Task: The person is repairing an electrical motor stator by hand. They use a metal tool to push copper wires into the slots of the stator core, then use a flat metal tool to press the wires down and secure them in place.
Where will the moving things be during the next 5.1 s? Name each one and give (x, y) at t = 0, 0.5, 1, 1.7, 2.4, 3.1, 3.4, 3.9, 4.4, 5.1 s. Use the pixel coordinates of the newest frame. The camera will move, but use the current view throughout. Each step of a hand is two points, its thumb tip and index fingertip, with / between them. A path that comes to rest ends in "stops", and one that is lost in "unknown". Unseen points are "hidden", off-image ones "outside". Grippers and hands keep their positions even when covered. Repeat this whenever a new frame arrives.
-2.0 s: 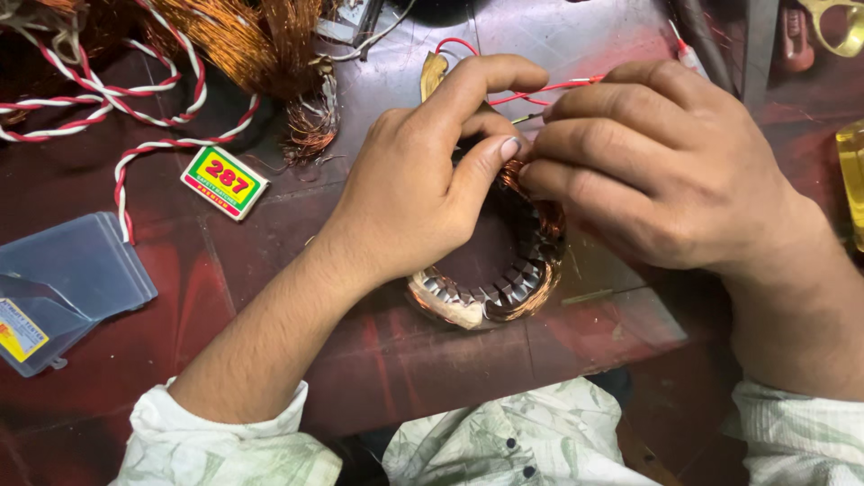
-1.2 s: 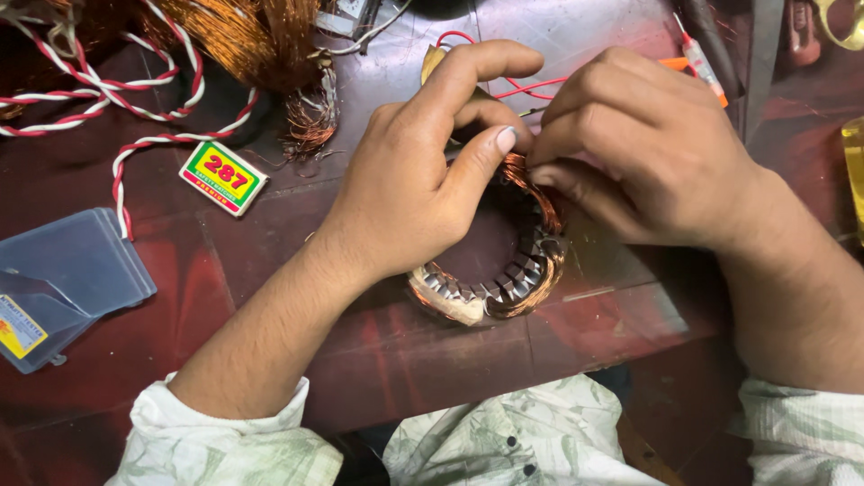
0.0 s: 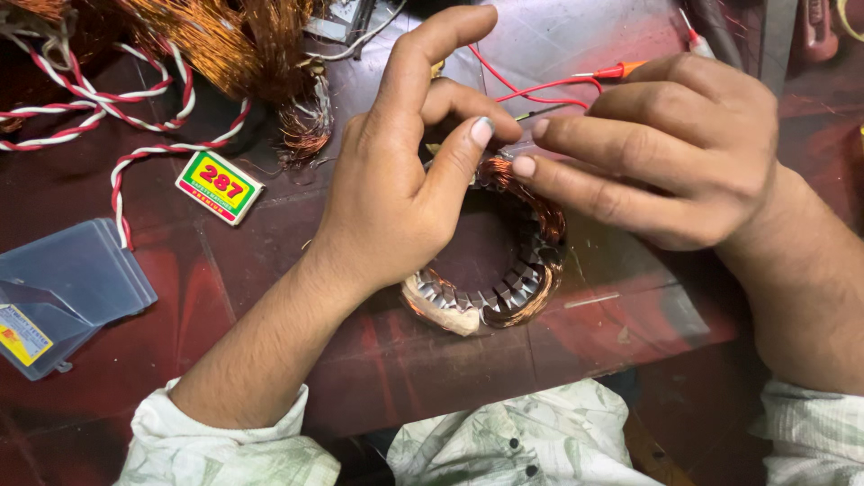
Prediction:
motor stator with copper windings: (483, 246) (487, 244) (483, 245) (481, 247) (506, 250) (540, 244) (537, 247) (541, 245) (538, 251) (471, 250)
left hand: (478, 120)/(468, 15) (489, 119)/(478, 15) (479, 125)/(480, 23) (490, 129)/(488, 49) (515, 185)/(534, 155) (527, 197)/(550, 151) (528, 196)/(545, 158) (539, 199)/(568, 157) (528, 202)/(561, 157) (457, 193)/(438, 139)
right hand: (550, 161)/(518, 158) (546, 166)/(533, 148) (532, 195)/(529, 149) (574, 147)/(583, 165) (549, 115)/(560, 111) (541, 104)/(564, 104) (540, 104)/(564, 103) (540, 105)/(558, 100) (551, 103)/(566, 103) (625, 43)/(648, 37)

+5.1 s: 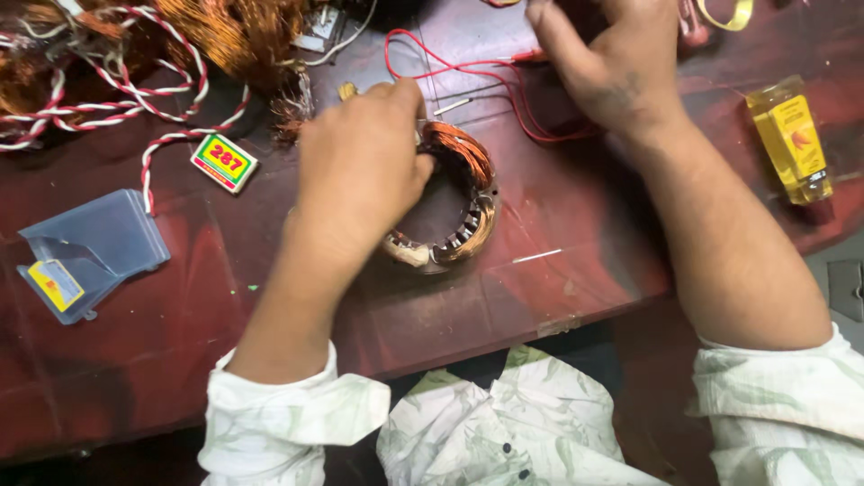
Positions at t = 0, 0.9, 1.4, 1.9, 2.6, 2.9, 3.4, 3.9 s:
motor stator with copper windings: (435, 196) (449, 165) (396, 174) (390, 172) (375, 175) stops
orange test probe with red lead: (532, 57) (526, 67) (523, 72) (565, 40) (519, 100) (563, 50) (540, 60) (521, 56)
left hand: (425, 157)/(403, 111) (425, 147)/(430, 147) (369, 245)/(394, 178) (362, 243)/(385, 192) (369, 273)/(376, 185) (386, 291)/(385, 201) (442, 252)/(431, 217) (395, 201)/(384, 115)
right hand: (533, 20)/(549, 14) outside/(620, 6) (509, 70)/(522, 60) (569, 47)/(574, 36) (489, 94)/(505, 83) (522, 56)/(542, 56) (510, 58)/(524, 60) (508, 89)/(529, 61)

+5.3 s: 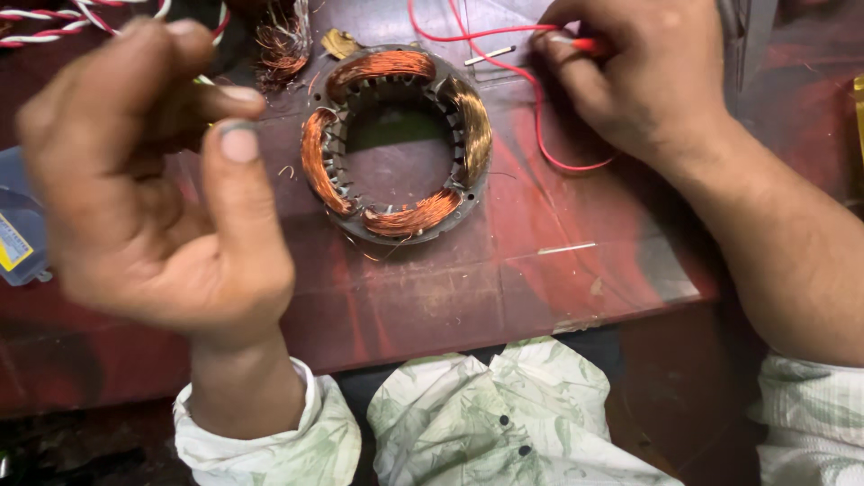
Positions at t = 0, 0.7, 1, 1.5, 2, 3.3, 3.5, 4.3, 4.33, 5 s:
motor stator with copper windings: (396, 144) (396, 144) (393, 140) (410, 144) (417, 149) (417, 149) (417, 149) (419, 143) stops
orange test probe with red lead: (587, 46) (593, 18) (568, 23) (611, 2) outside (616, 22) (623, 12) (576, 81) (574, 83) (561, 97)
left hand: (273, 114)/(213, 64) (310, 230)/(347, 148) (364, 266)/(392, 161) (382, 246)/(380, 201) (352, 249)/(343, 231) (339, 239)/(323, 197) (319, 148)/(274, 88) (408, 283)/(367, 80) (410, 280)/(367, 78) (388, 262)/(347, 67)
right hand: (557, 40)/(566, 33) (559, 59)/(600, 25) (530, 60)/(554, 24) (567, 55)/(603, 7) (626, 11)/(631, 18) (583, 46)/(607, 24) (562, 51)/(607, 28) (526, 71)/(527, 34) (525, 75)/(526, 37) (526, 93)/(503, 64)

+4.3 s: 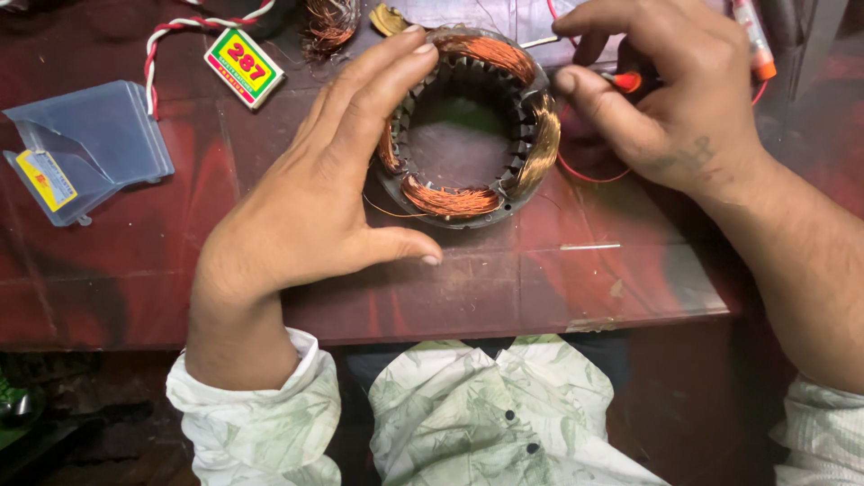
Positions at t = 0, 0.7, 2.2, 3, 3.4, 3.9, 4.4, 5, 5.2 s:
motor stator with copper windings: (466, 127) (469, 129) (492, 169) (511, 109) (498, 125) (496, 135) (517, 150) (503, 120) (492, 109)
orange test probe with red lead: (626, 82) (612, 96) hidden (673, 71) (646, 93) (636, 101) (642, 94) (632, 82) (623, 67)
left hand: (440, 264)/(424, 58) (420, 243)/(407, 46) (441, 259)/(490, 288) (474, 233)/(404, 32) (462, 214)/(396, 65) (480, 233)/(393, 61) (521, 271)/(405, 87) (490, 232)/(372, 80) (482, 224)/(372, 70)
right hand: (577, 72)/(582, 33) (576, 89)/(556, 59) (620, 121)/(631, 104) (627, 49)/(610, 97) (606, 86)/(597, 137) (595, 94)/(584, 136) (602, 88)/(575, 105) (592, 65)/(564, 55) (592, 48)/(561, 37)

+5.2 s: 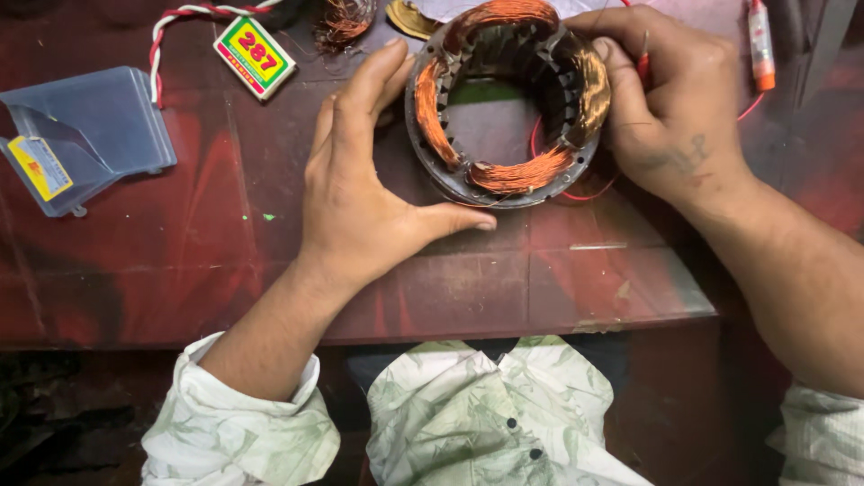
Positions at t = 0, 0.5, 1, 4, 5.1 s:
motor stator with copper windings: (506, 104) (497, 111) (495, 117) (478, 144) (490, 135)
orange test probe with red lead: (644, 65) (648, 61) (596, 195) (666, 159) (571, 186)
left hand: (491, 223)/(386, 58) (482, 224)/(411, 60) (459, 192)/(418, 58) (445, 212)/(438, 212) (447, 192)/(446, 186)
right hand: (613, 43)/(581, 30) (624, 61)/(619, 48) (523, 198)/(525, 148) (585, 143)/(605, 113) (513, 220)/(529, 133)

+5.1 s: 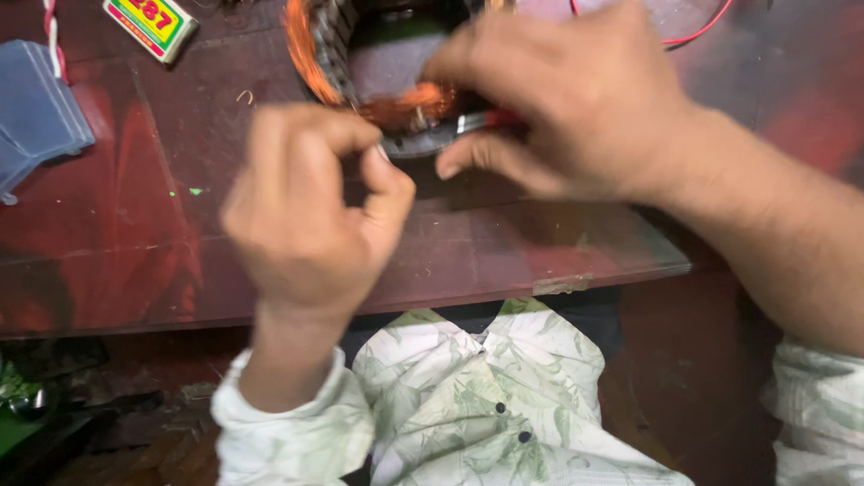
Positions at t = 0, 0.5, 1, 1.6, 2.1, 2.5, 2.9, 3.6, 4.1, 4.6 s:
motor stator with copper windings: (398, 68) outside outside outside outside outside outside outside outside outside
orange test probe with red lead: (497, 119) hidden hidden hidden hidden outside outside outside outside outside
left hand: (365, 138)/(354, 127) outside outside outside outside (424, 19)/outside outside outside outside outside
right hand: (441, 164)/(441, 62) outside outside outside outside outside outside outside outside outside

